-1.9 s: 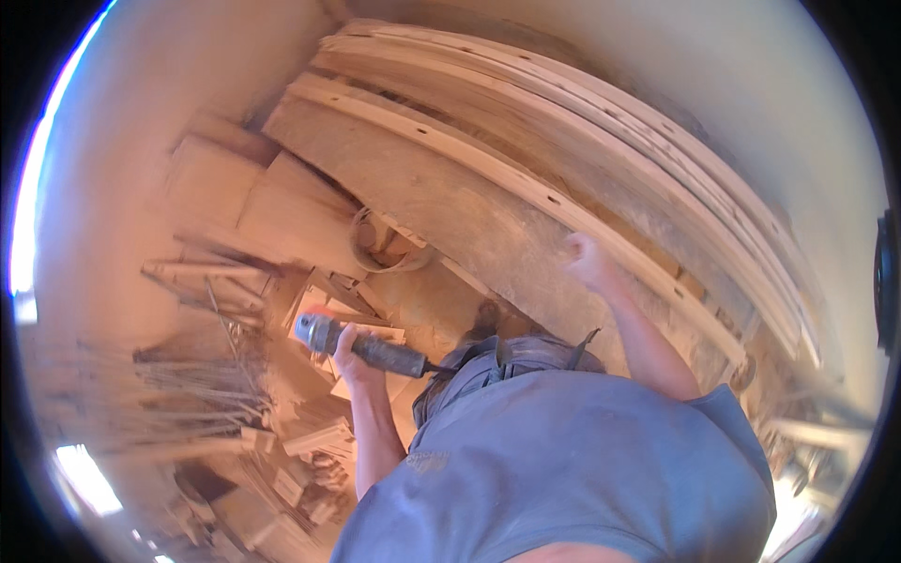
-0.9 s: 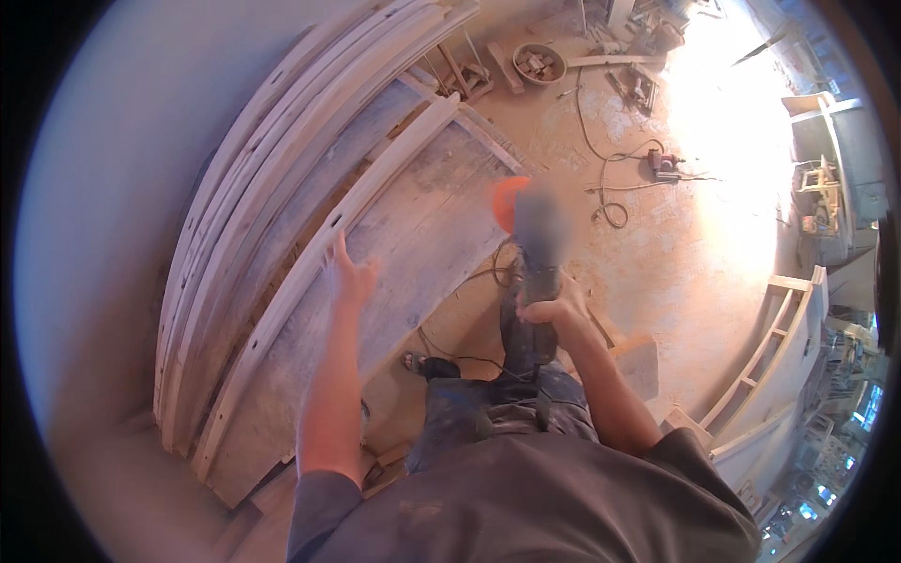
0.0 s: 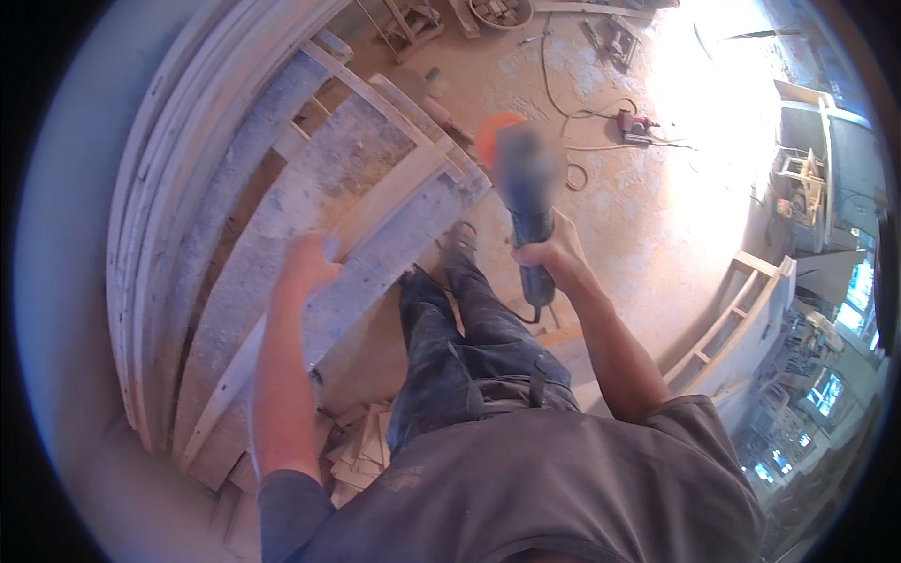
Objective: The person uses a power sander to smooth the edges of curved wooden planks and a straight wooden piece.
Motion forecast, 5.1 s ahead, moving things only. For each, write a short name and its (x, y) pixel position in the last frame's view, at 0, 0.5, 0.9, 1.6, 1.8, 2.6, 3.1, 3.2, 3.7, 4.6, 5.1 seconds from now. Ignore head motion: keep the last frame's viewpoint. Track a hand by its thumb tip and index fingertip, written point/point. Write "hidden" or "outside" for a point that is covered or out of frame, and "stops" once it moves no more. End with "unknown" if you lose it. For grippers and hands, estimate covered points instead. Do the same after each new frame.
angle grinder sander with orange disc: (527, 197) (494, 181) (503, 177) (520, 201) (512, 211) (524, 236) (534, 195) (542, 204) (543, 230) (500, 196) (517, 199)
long curved wooden plank with slots: (307, 274) (301, 272) (302, 275) (305, 300) (306, 304) (303, 303) (302, 303) (301, 301) (290, 296) (283, 291) (283, 275)
left hand: (339, 266)/(329, 243) (337, 269)/(327, 243) (336, 268)/(331, 238) (346, 271)/(342, 231) (350, 273)/(344, 232) (347, 270)/(342, 231) (345, 268)/(341, 232) (345, 267)/(340, 231) (352, 254)/(341, 214) (348, 244)/(338, 202) (339, 241)/(324, 201)
right hand: (522, 252)/(522, 227) (498, 227)/(497, 201) (508, 224)/(506, 194) (517, 250)/(519, 224) (511, 259)/(513, 235) (515, 284)/(515, 258) (523, 233)/(521, 215) (533, 249)/(529, 231) (534, 276)/(532, 252) (495, 241)/(497, 222) (509, 243)/(508, 220)

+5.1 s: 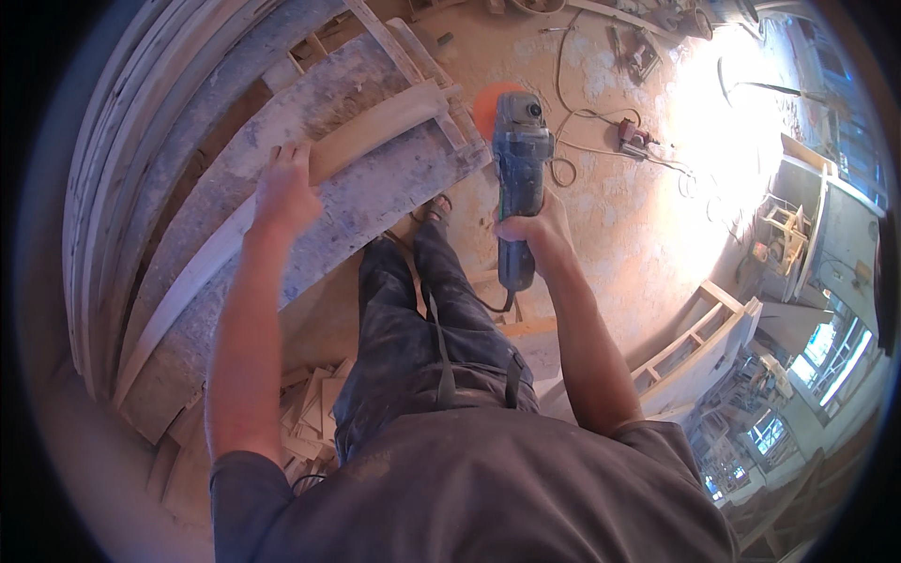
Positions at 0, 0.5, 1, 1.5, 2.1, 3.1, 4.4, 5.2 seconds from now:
angle grinder sander with orange disc: (520, 180) (507, 141) (531, 128) (530, 339) (481, 425) (496, 401) (509, 397) (535, 220)
long curved wooden plank with slots: (246, 220) (239, 221) (246, 219) (245, 220) (243, 233) (164, 550) (205, 298) (225, 235)
left hand: (314, 190)/(306, 143) (310, 188)/(304, 142) (314, 189)/(306, 144) (180, 292)/(160, 290) (126, 268)/(125, 259) unknown
right hand: (502, 225)/(504, 200) (503, 188)/(504, 161) (525, 175)/(523, 152) (514, 356)/(511, 333) (442, 431)/(438, 411) (479, 412)/(473, 394) (478, 413)/(479, 389) (509, 264)/(515, 239)

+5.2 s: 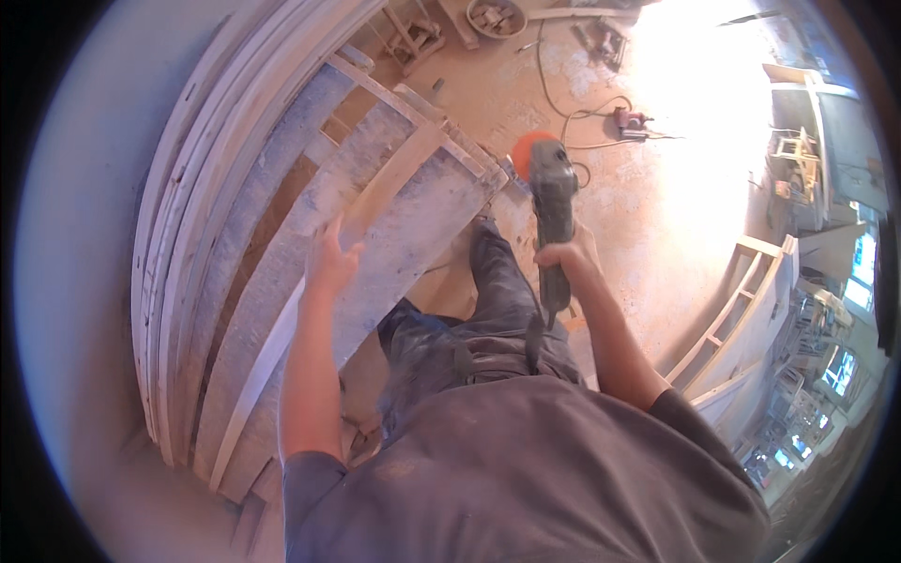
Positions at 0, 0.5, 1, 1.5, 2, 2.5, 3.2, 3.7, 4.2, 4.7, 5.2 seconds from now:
angle grinder sander with orange disc: (553, 214) (512, 155) (509, 152) (512, 157) (529, 162) (501, 139) (501, 131) (528, 130) (500, 147) (497, 150) (518, 150)
long curved wooden plank with slots: (303, 289) (327, 276) (329, 275) (331, 273) (327, 272) (324, 272) (320, 275) (308, 267) (311, 275) (310, 277) (307, 262)
left hand: (356, 249)/(337, 217) (383, 234)/(365, 203) (386, 233)/(368, 202) (386, 233)/(367, 203) (373, 237)/(355, 203) (372, 237)/(354, 201) (368, 235)/(358, 203) (360, 222)/(342, 196) (369, 219)/(348, 195) (370, 217)/(349, 191) (358, 224)/(341, 190)
right hand: (544, 254)/(543, 234) (518, 193)/(515, 177) (514, 192)/(511, 176) (516, 199)/(512, 182) (533, 206)/(526, 185) (519, 175)/(511, 155) (520, 166)/(508, 146) (534, 169)/(525, 152) (509, 185)/(504, 166) (507, 191)/(503, 174) (523, 192)/(516, 171)

